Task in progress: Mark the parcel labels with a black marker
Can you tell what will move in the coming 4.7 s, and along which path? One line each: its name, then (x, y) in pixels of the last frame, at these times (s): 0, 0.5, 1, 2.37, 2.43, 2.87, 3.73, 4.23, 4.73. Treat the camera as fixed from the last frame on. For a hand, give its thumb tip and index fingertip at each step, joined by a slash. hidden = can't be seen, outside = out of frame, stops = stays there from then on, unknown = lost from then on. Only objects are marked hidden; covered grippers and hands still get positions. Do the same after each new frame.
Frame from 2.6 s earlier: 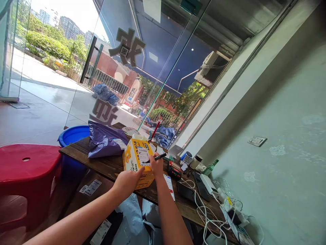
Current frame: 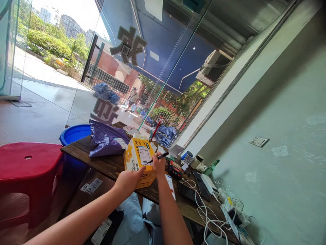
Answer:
black marker: (160, 157) (160, 157) (160, 171) hidden hidden hidden (168, 225) hidden hidden
yellow cardboard box: (140, 161) (140, 162) (140, 162) (140, 160) (140, 160) (140, 160) (139, 156) (136, 155) (128, 215)
left hand: (139, 173)/(143, 167) (139, 173)/(143, 167) (130, 182)/(135, 166) unknown
right hand: (153, 156)/(158, 159) (153, 156)/(157, 160) (160, 169)/(158, 169) unknown

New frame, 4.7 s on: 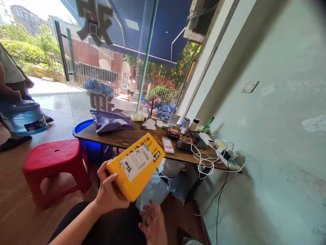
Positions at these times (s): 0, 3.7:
yellow cardboard box: (137, 165) (112, 163)
large light gray mailer bag: (154, 191) (148, 183)
left hand: (129, 190)/(117, 171) (113, 210)/(119, 206)
right hand: (158, 206)/(149, 202) (160, 175)/(161, 179)

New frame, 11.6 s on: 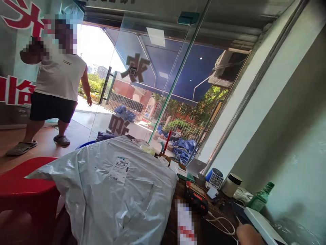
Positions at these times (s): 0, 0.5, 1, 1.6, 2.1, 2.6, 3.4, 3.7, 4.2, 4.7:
black marker: hidden outside outside (128, 170) (122, 172) (123, 172) (123, 173) (125, 173) stops

